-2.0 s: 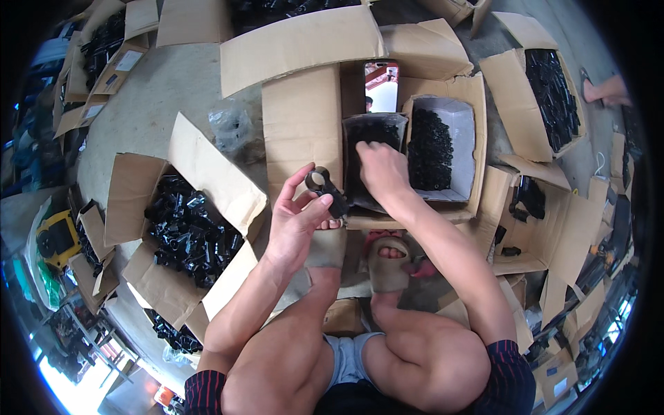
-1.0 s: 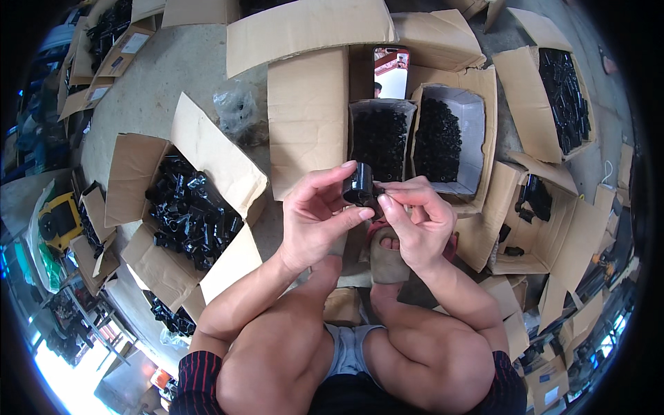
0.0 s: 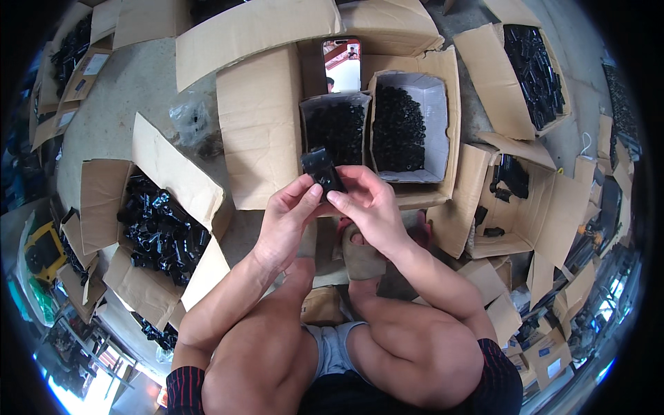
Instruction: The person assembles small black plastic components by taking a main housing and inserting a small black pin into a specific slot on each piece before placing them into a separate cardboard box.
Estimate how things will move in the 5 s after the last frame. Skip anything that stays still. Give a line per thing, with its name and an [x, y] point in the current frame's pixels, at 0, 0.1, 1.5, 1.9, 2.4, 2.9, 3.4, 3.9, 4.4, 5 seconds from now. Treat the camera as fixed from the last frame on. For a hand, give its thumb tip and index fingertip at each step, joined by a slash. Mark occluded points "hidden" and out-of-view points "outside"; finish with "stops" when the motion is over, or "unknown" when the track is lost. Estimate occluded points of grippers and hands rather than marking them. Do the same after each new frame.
black tube clamp housing: [323, 172] [320, 175] [329, 169] [329, 168] [330, 167] [331, 167] [331, 167] [336, 171] [327, 173] [329, 180]
left hand: [317, 187]/[330, 178] [311, 187]/[325, 181] [324, 187]/[317, 177] [327, 188]/[320, 176] [329, 191]/[319, 177] [330, 190]/[321, 177] [331, 189]/[322, 175] [334, 191]/[324, 177] [325, 195]/[317, 182] [327, 200]/[318, 188]
right hand: [333, 194]/[333, 174] [342, 186]/[342, 172] [348, 182]/[348, 171] [348, 181]/[349, 171] [343, 180]/[351, 173] [346, 181]/[348, 170] [346, 179]/[350, 171] [345, 179]/[354, 178] [342, 187]/[354, 183] [339, 196]/[355, 190]

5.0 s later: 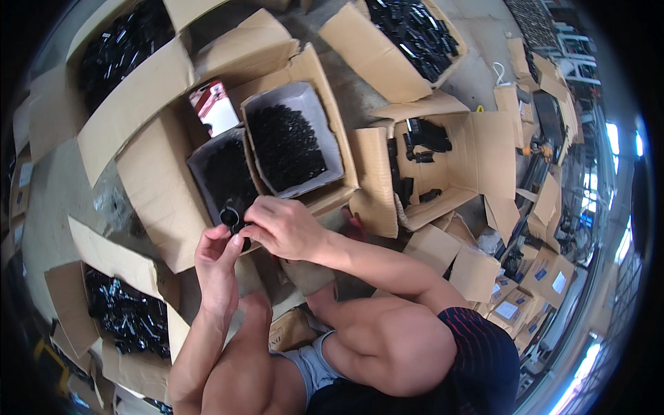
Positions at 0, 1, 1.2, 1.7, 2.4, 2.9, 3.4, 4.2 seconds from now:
black tube clamp housing: hidden [386, 142] [385, 141] [391, 164] [256, 244] [247, 227] [253, 244] [213, 244]
left hand: [238, 239]/[228, 231] [98, 313]/[101, 301] [98, 300]/[99, 287] [153, 274]/[131, 254] [270, 265]/[265, 239] [241, 247]/[235, 218] [268, 272]/[247, 221] [224, 256]/[196, 223]
right hand: [243, 233]/[256, 221] [378, 150]/[390, 143] [379, 150]/[392, 143] [406, 182]/[394, 172] [265, 251]/[259, 223] [260, 233]/[260, 211] [257, 253]/[256, 229] [237, 186]/[234, 184]

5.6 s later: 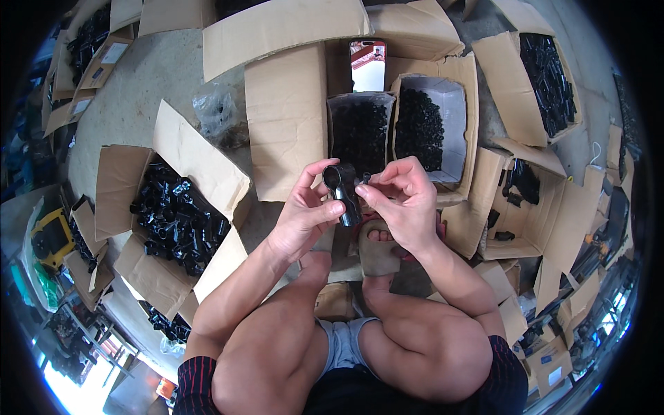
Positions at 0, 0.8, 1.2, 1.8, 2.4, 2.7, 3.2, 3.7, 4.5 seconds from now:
black tube clamp housing: [343, 192] [340, 189] [351, 190] [351, 194] [351, 195] [350, 188] [346, 179] [346, 178] [350, 172]
small black bolt: [364, 178] [354, 185] [367, 197] [379, 202] [371, 203] hidden hidden hidden hidden
left hand: [344, 206]/[335, 160] [345, 209]/[329, 157] [360, 225]/[344, 175] [362, 231]/[343, 175] [361, 233]/[344, 180] [361, 216]/[342, 168] [349, 202]/[352, 181] [347, 194]/[342, 183] [353, 195]/[342, 182]
right hand: [364, 187]/[368, 182] [358, 197]/[362, 189] [367, 209]/[375, 200] [384, 210]/[397, 210] [372, 212]/[382, 211] [367, 210]/[370, 194] [360, 190]/[358, 180] [408, 141]/[408, 131] [368, 187]/[370, 175]

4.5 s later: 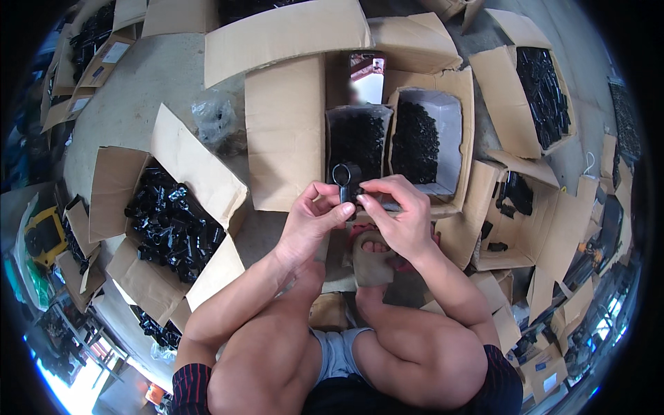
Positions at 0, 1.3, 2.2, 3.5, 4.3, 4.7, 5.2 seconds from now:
black tube clamp housing: [347, 184] [348, 190] [344, 191] [158, 227] hidden hidden hidden
black tube clamp housing: hidden hidden hidden hidden [534, 216] [380, 244] [355, 209]
left hand: [349, 206]/[338, 193] [352, 216]/[333, 197] [352, 217]/[332, 199] [148, 230]/[162, 227] [170, 208]/[159, 186] [374, 265]/[383, 216] [357, 229]/[357, 213]
right hand: [365, 199]/[367, 186] [363, 193]/[360, 211] [362, 205]/[364, 207] [477, 223]/[476, 217] [525, 229]/[525, 220] [388, 230]/[387, 239] [372, 211]/[371, 195]

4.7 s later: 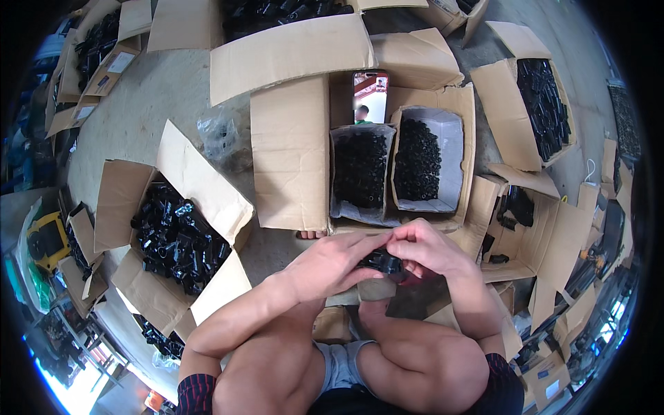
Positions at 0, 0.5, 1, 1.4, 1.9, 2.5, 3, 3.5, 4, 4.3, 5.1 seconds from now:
black tube clamp housing: [382, 261] [358, 228] [361, 235] [367, 230] [367, 236] [361, 246] [327, 227] [319, 220] [323, 214] [336, 218] [342, 226]
small black bolt: hidden hidden hidden hidden hidden hidden hidden hidden hidden [352, 210] [355, 226]
left hand: [376, 282]/[386, 235] [359, 247]/[360, 231] [351, 239]/[353, 230] [363, 256]/[361, 214] [364, 264]/[364, 215] [362, 274]/[364, 225] [332, 242]/[320, 200] [325, 230]/[310, 194] [329, 225]/[311, 188] [339, 231]/[328, 191] [343, 244]/[332, 194]
right hand: [390, 248]/[389, 256] [375, 229]/[374, 213] [373, 225]/[373, 211] [366, 235]/[374, 214] [371, 247]/[376, 220] [366, 248]/[370, 226] [367, 188]/[369, 181] [348, 184]/[343, 178] [357, 201]/[352, 192] [354, 219]/[356, 206] [356, 232]/[363, 226]

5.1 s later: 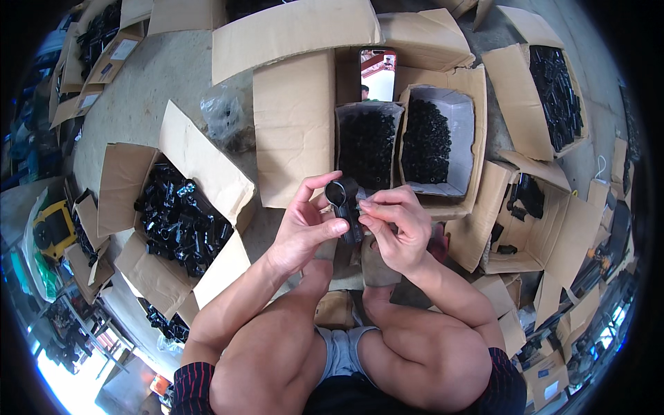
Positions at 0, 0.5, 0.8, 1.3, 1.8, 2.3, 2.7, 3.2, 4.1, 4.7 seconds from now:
black tube clamp housing: [345, 206] [348, 209] [353, 206] [351, 193] [341, 191] [341, 184] [347, 181] [346, 180] [336, 183] [343, 187]
small black nut: hidden hidden hidden hidden hidden [403, 155] [359, 192] [358, 186] hidden hidden
left hand: [347, 225]/[337, 173] [354, 238]/[343, 189] [352, 225]/[350, 184] [346, 212]/[347, 194] [341, 212]/[337, 195] [344, 211]/[336, 191] [353, 209]/[340, 187] [352, 207]/[338, 186] [341, 211]/[327, 189] [343, 215]/[332, 193]
right hand: [361, 212]/[367, 206] [360, 220]/[366, 214] [347, 220]/[355, 208] [417, 153]/[423, 143] [416, 147]/[416, 139] [406, 162]/[407, 152] [367, 197]/[365, 186] [358, 190]/[368, 187] [353, 195]/[362, 194] [360, 203]/[366, 207]

